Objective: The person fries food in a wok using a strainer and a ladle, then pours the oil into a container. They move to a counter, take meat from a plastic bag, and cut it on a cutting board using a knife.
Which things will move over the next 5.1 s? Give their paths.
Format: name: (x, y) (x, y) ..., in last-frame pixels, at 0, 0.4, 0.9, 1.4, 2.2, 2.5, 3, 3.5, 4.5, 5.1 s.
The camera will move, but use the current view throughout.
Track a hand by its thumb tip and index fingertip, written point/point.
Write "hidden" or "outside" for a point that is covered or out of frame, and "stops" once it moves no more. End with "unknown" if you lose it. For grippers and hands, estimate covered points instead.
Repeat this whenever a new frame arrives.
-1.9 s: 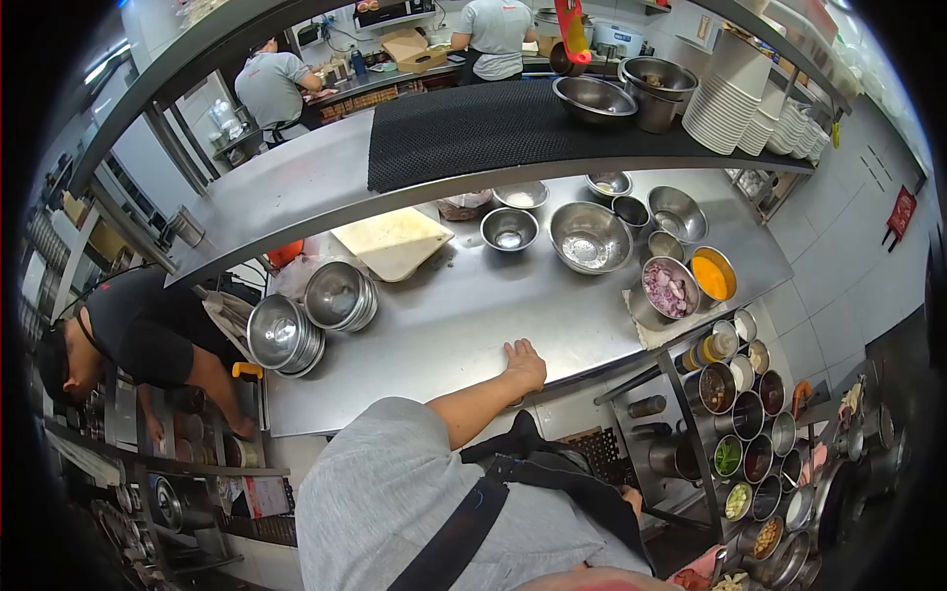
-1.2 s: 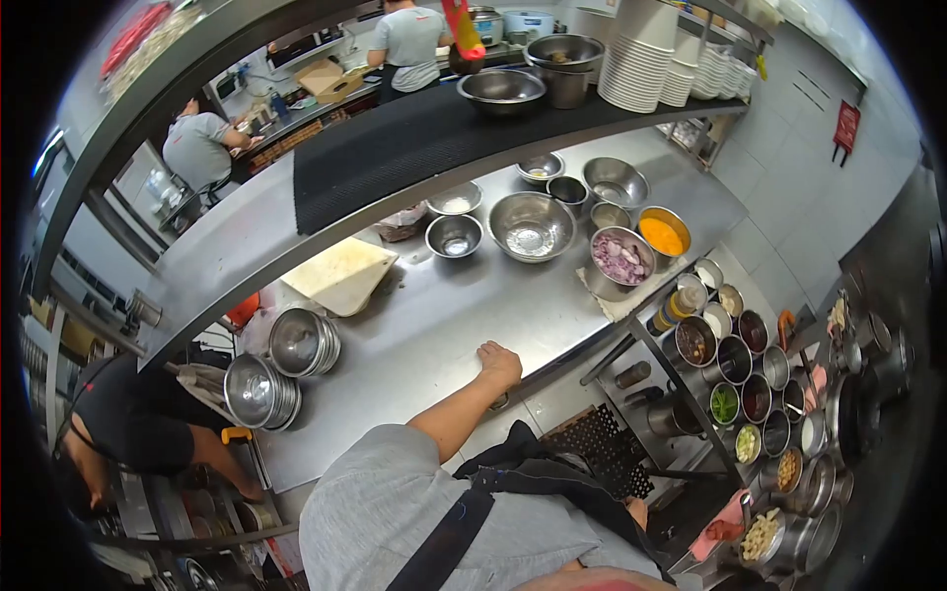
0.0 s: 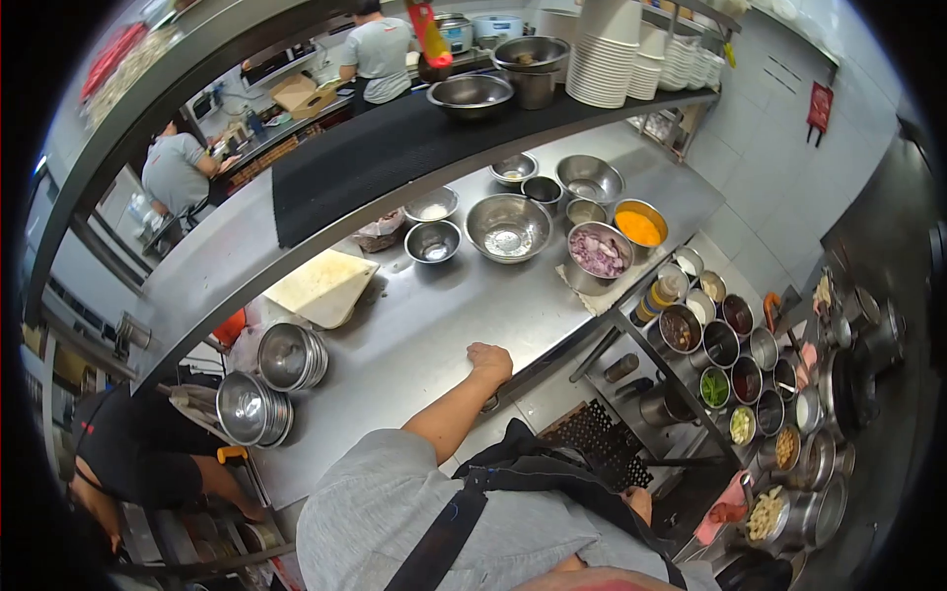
perforated steel skimmer: (768, 516) (768, 516) (768, 516) (768, 516) (777, 518) (784, 525) (796, 535) (806, 547) (820, 560) (783, 520)
batch of pale food pieces: (765, 514) (765, 514) (765, 514) (765, 514) (774, 515) (781, 521) (794, 532) (805, 546) outside outside
left hand: (502, 367)/(490, 350) (498, 362)/(490, 357) (578, 430)/(578, 413) (734, 451)/(721, 452) (754, 501)/(751, 502) (753, 507)/(750, 509) (753, 526)/(754, 524) (765, 533)/(765, 532) (782, 546)/(783, 543) (754, 492)/(752, 491)
right hand: (624, 490)/(625, 491) (613, 500)/(615, 500) (642, 522)/(644, 525) (661, 581)/(660, 579) outside outside outside outside outside outside

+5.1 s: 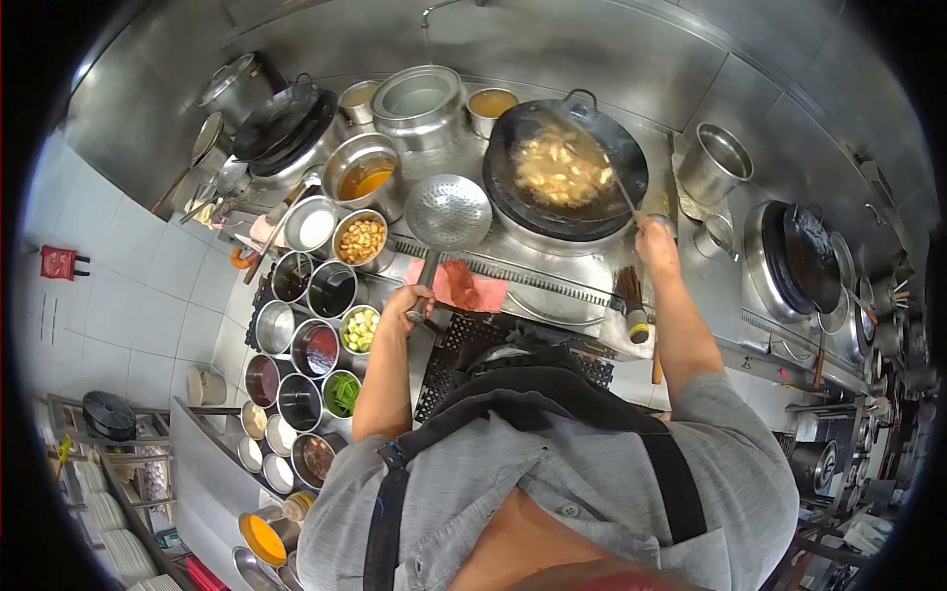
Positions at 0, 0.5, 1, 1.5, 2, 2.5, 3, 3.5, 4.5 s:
perforated steel skimmer: (448, 213) (431, 198) (437, 191) (445, 201) stops
wire mesh strainer: (565, 152) (584, 137) (593, 138) (571, 137) (568, 167) stops
grey cloth: hidden hidden hidden hidden hidden (540, 334) (524, 354) (537, 359) (542, 342)
left hand: (429, 288)/(428, 292) (403, 319)/(412, 318) (436, 296)/(444, 300) (394, 306)/(398, 307) (446, 349)/(447, 344) (540, 342)/(536, 330) (498, 416)/(498, 410) (541, 364)/(526, 357) (497, 416)/(495, 411)
right hand: (641, 227)/(637, 208) (649, 258)/(645, 232) (648, 253)/(648, 231) (633, 214)/(630, 201) (618, 338)/(621, 328) (567, 498)/(568, 497) (608, 499)/(606, 499) (632, 460)/(630, 450) (647, 433)/(644, 432)

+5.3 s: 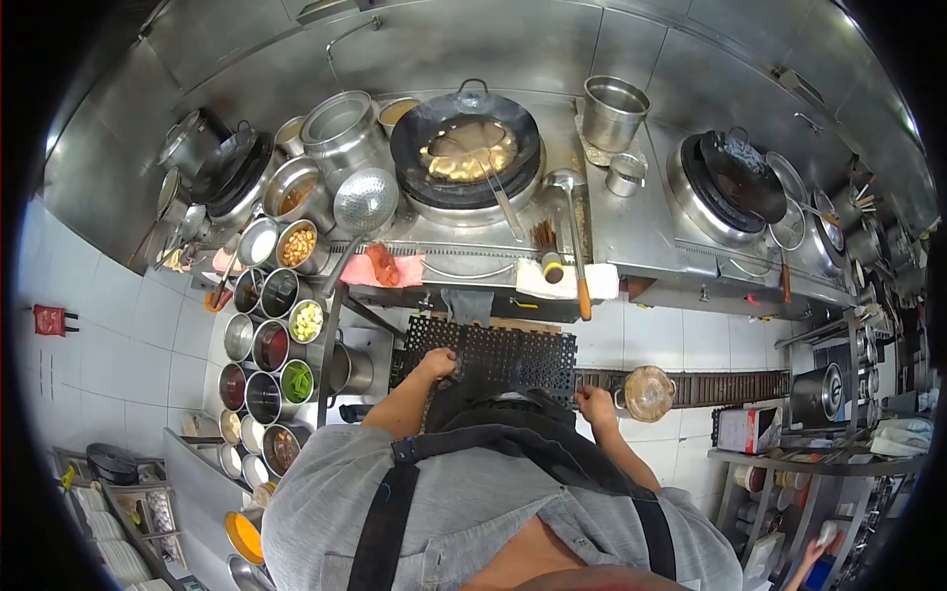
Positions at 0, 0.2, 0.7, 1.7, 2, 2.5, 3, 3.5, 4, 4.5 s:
steel ladle with wooden handle: (564, 180) (564, 180) (564, 180) (536, 70) (384, 29) (351, 16) (529, 113) (545, 178) (536, 177) (536, 177)
left hand: (454, 360)/(453, 357) (435, 365)/(432, 363) (376, 417)/(376, 420) (391, 360)/(393, 361) (395, 404)/(396, 405) (418, 443)/(421, 447) (390, 428)/(391, 431) (426, 350)/(426, 351) (528, 327)/(525, 306) (534, 323)/(530, 309)
right hand: (577, 391)/(581, 389) (577, 405)/(583, 407) (543, 251)/(546, 250) (547, 186)/(551, 181) (411, 98)/(412, 94) (361, 61)/(363, 61) (566, 187)/(565, 186) (588, 296)/(594, 283) (632, 276)/(630, 270) (570, 233)/(567, 226)

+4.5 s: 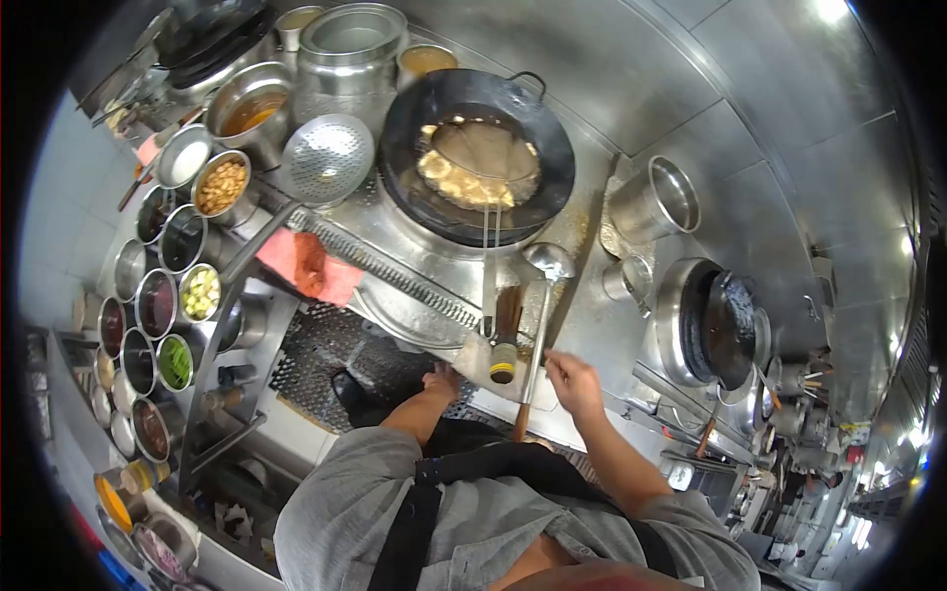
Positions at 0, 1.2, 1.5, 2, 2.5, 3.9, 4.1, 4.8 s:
wire mesh strainer: (482, 157) (490, 141) (487, 112) (479, 152) (517, 99) (476, 155) (529, 109) (493, 134)
batch of pale food pieces: (472, 173) (439, 147) (434, 146) (455, 160) (467, 149) (470, 169) (472, 158) (440, 149)
left hand: (453, 385)/(455, 365) (270, 422)/(271, 419) (253, 423)/(254, 420) (280, 428)/(279, 425) (266, 433)/(269, 428) (268, 418)/(269, 417) (266, 405)/(268, 397) (262, 442)/(263, 437)
right hand: (550, 362)/(550, 350) (479, 255)/(478, 255) (502, 281)/(499, 262) (520, 329)/(519, 310) (532, 259)/(531, 241) (537, 310)/(537, 299) (564, 276)/(567, 262) (472, 245)/(471, 241)

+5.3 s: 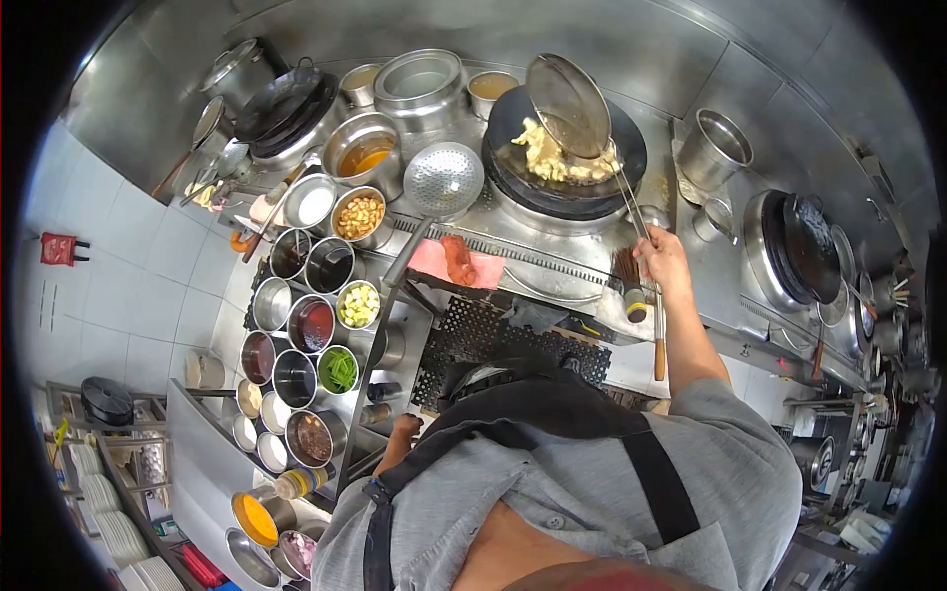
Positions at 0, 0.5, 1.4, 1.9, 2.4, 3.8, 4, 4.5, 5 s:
wire mesh strainer: (568, 106) (564, 135) (539, 148) (627, 103) (603, 126) (543, 91) (549, 124) (636, 105) (562, 113)
batch of pale food pieces: (559, 152) (559, 153) (564, 152) (564, 150) (560, 143) (551, 156) (559, 157) (566, 148) (537, 137)
left hand: (420, 424)/(420, 421) (428, 408)/(430, 405) (433, 423)/(434, 421) (423, 415)/(424, 416) (432, 427)/(432, 425) (423, 429)/(422, 433) (428, 437)/(425, 438) (414, 402)/(416, 403) (426, 438)/(424, 434)
right hand: (641, 238)/(634, 233) (640, 223)/(639, 216) (632, 227)/(627, 214) (686, 223)/(687, 216) (613, 202)/(611, 201) (621, 207)/(617, 192) (617, 227)/(610, 213) (662, 205)/(664, 196) (595, 197)/(592, 195)

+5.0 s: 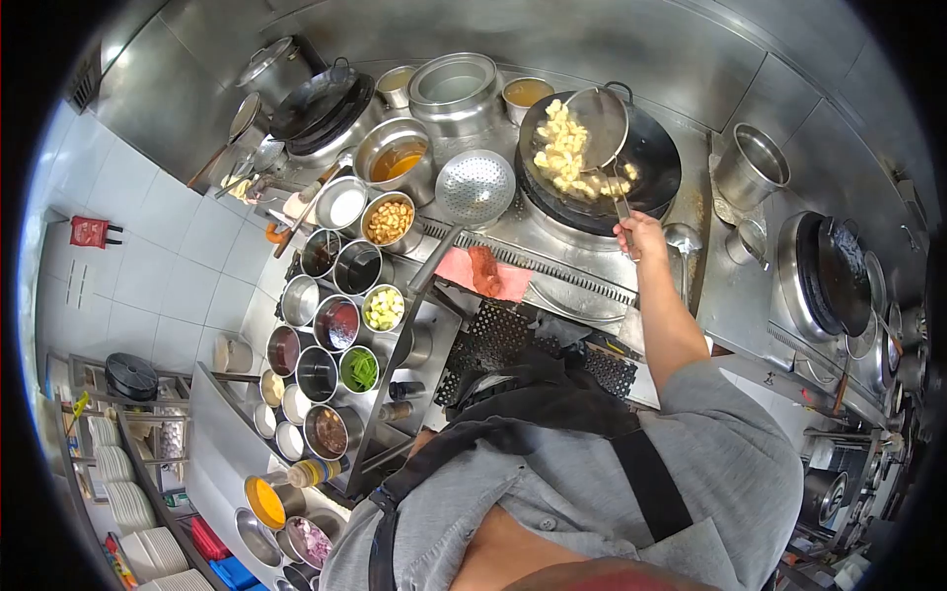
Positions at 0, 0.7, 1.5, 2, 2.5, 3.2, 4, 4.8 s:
wire mesh strainer: (592, 127) (601, 145) (583, 120) (637, 120) (626, 142) (598, 120) (650, 129) (614, 141)
batch of pale food pieces: (567, 151) (572, 166) (596, 171) (592, 163) (590, 163) (598, 176) (594, 165) (583, 152)
left hand: (442, 440)/(441, 436) (443, 412)/(442, 415) (449, 427)/(448, 422) (445, 411)/(446, 409) (440, 423)/(443, 418) (450, 415)/(454, 414) (428, 317)/(428, 311) (448, 259)/(450, 264)
right hand: (623, 217)/(620, 214) (665, 272)/(660, 257) (650, 232)/(646, 213) (688, 247)/(684, 229) (635, 223)/(633, 222) (683, 257)/(677, 244) (683, 231)/(682, 226) (636, 225)/(633, 225)

